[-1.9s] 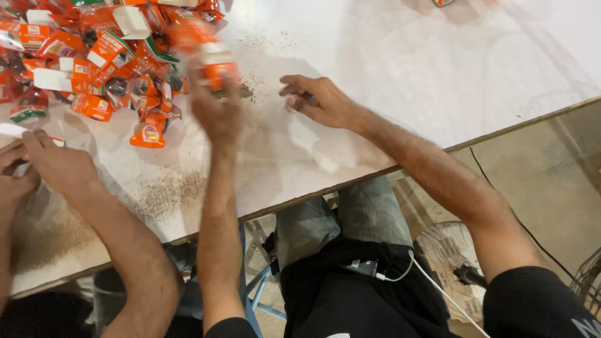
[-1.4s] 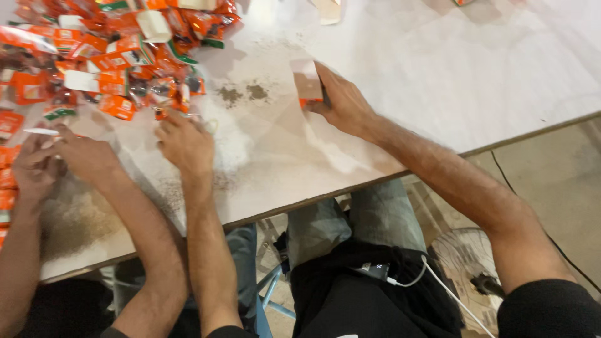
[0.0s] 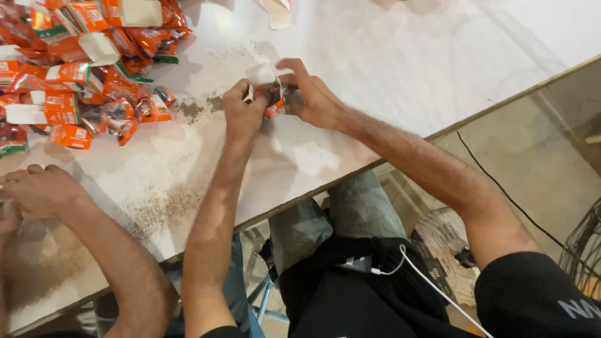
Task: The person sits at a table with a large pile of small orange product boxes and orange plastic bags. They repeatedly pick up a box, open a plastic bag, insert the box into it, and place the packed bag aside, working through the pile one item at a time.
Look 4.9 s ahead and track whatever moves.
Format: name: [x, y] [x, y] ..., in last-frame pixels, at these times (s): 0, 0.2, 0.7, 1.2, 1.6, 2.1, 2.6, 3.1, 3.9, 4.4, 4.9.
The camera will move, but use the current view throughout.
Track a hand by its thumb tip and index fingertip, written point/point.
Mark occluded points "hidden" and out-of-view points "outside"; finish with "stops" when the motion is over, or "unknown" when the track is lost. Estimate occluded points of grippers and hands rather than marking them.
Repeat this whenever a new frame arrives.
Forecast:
small orange box: [271, 98] [270, 97] [272, 97] [278, 96] [307, 50] [384, 0] stops
small orange box: [278, 9] [278, 9] [278, 9] [278, 9] [278, 9] [329, 31] [303, 35] [281, 89] [278, 88] [272, 89] [278, 94]
orange plastic bag: hidden hidden hidden hidden hidden hidden hidden [249, 82] [270, 87] [267, 83] hidden
left hand: [268, 92]/[270, 90] [264, 88]/[262, 87] [261, 95]/[258, 75] [270, 100]/[269, 94] [270, 91]/[259, 70] [311, 4]/outside unknown
right hand: [282, 111]/[279, 70] [287, 110]/[266, 81] [285, 109]/[280, 89] [284, 110]/[279, 82] [307, 73]/[308, 52] [320, 28]/outside [306, 43]/[318, 10] [282, 104]/[284, 74] [280, 106]/[282, 71] [284, 103]/[272, 79] [283, 103]/[280, 78]

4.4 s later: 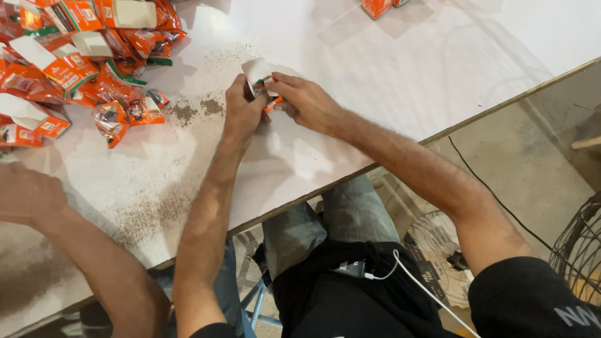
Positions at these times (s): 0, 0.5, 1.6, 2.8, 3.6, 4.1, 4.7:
small orange box: [267, 93] [272, 98] [352, 3] stops
small orange box: [69, 70] [69, 70] [50, 72] [264, 90] [278, 98] [270, 95] [266, 100]
orange plastic bag: [147, 108] [147, 108] [147, 108] [181, 103] [269, 85] [264, 89] hidden
left hand: [262, 89]/[263, 84] [263, 90]/[266, 76] [107, 53]/[83, 33] [185, 105]/[177, 95] [274, 97]/[263, 79] [261, 88]/[250, 76] [250, 90]/[254, 86]
right hand: [278, 106]/[267, 83] [277, 107]/[274, 82] [287, 81]/[291, 35] [276, 107]/[263, 63] [275, 114]/[270, 76] [275, 115]/[269, 78] [277, 112]/[265, 87]

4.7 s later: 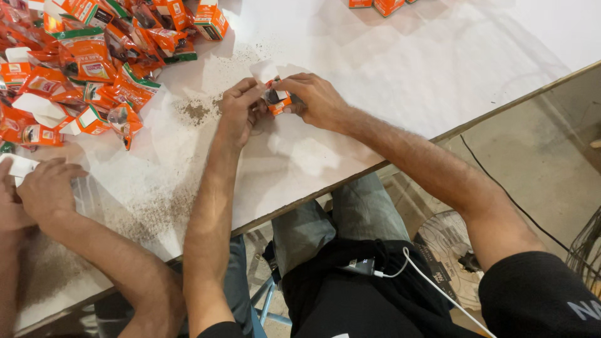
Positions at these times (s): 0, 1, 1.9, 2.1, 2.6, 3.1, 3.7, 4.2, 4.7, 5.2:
small orange box: [277, 99] [286, 91] [350, 5] stops
small orange box: [210, 23] [210, 23] [248, 25] [254, 26] [290, 68] [282, 87] [285, 91] [278, 94] stops
orange plastic bag: hidden hidden hidden hidden [154, 24] [243, 77] [278, 85] [276, 90] hidden hidden
left hand: [261, 90]/[265, 86] [287, 106]/[282, 99] [247, 30]/[241, 18] [261, 28]/[249, 15] [175, 53]/[168, 14] [252, 82]/[238, 69] [281, 88]/[275, 78] [274, 83]/[275, 80] [272, 82]/[269, 82] [280, 99]/[278, 88]
right hand: [288, 111]/[275, 87] [290, 107]/[288, 74] [295, 71]/[306, 36] [290, 69]/[302, 33] [287, 88]/[293, 37] [288, 105]/[283, 72] [285, 110]/[280, 74] [287, 111]/[282, 69] [287, 110]/[282, 84] [285, 106]/[291, 76]

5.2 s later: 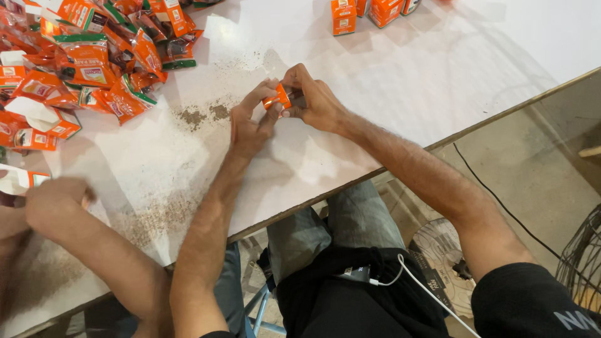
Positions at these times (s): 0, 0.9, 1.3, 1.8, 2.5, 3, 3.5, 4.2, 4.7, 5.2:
small orange box: [277, 98] [324, 21] stops
small orange box: hidden outside [292, 67] [289, 81] [289, 99] [281, 101] [281, 104] [285, 99] [311, 40] [363, 9]
orange plastic bag: hidden hidden [182, 27] [233, 66] [283, 94] [278, 94] hidden hidden hidden hidden
orange plastic bag: hidden hidden hidden [262, 43] [262, 43] [262, 43] [262, 43] [262, 43] [262, 43] [292, 66]
left hand: [278, 105]/[276, 94] outside [211, 49]/[200, 28] [232, 81]/[225, 62] [275, 98]/[278, 88] [272, 89]/[264, 91] [276, 90]/[274, 85] [285, 110]/[282, 103] [261, 95]/[249, 80] [278, 43]/[284, 34]
right hand: [282, 112]/[288, 82] [286, 89]/[287, 46] [286, 75]/[289, 40] [287, 98]/[286, 65] [285, 118]/[286, 84] [284, 118]/[278, 82] [289, 116]/[289, 92] [284, 118]/[297, 85] [309, 49]/[310, 17] [285, 87]/[279, 33]

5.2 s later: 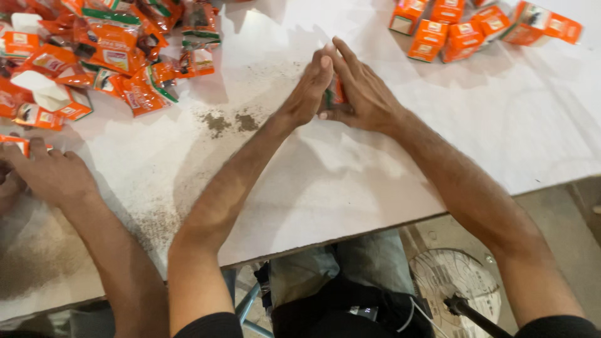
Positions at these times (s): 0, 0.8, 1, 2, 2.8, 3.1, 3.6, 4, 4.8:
orange plastic bag: [334, 91] [299, 82] [297, 81] [296, 108] [325, 142] [325, 142] [304, 127] [295, 155] [324, 141]
small orange box: hidden [191, 23] [191, 23] [191, 23] [336, 84] [312, 100] [313, 101] [315, 101] [314, 111]
right hand: [322, 111]/[328, 53] [310, 115]/[301, 92] [310, 114]/[301, 92] [301, 130]/[291, 98] [331, 103]/[346, 65] [319, 119]/[327, 81] [318, 118]/[326, 82] [325, 121]/[324, 87] [319, 130]/[317, 92]

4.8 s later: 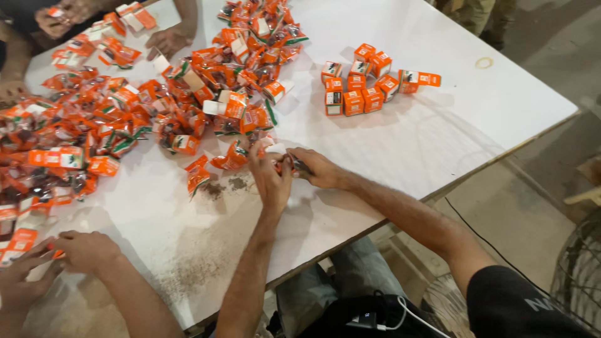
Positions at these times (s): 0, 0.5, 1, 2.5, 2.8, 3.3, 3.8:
small orange box: [285, 162] [280, 168] [285, 171] [322, 106] stops
small orange box: [232, 105] [232, 105] [232, 105] [304, 154] [291, 149] [287, 164] [275, 157]
orange plastic bag: hidden hidden hidden [257, 150] [253, 142] [272, 159] [271, 159]
left hand: [288, 160]/[275, 152] [276, 169]/[280, 158] [280, 169]/[278, 158] [283, 154]/[289, 139] [276, 147]/[260, 129] [271, 165]/[266, 159] [273, 166]/[268, 153]
right hand: [293, 176]/[285, 150] [292, 181]/[279, 160] [290, 181]/[287, 163] [299, 155]/[296, 135] [296, 164]/[296, 128] [284, 178]/[273, 152] [279, 178]/[274, 153]

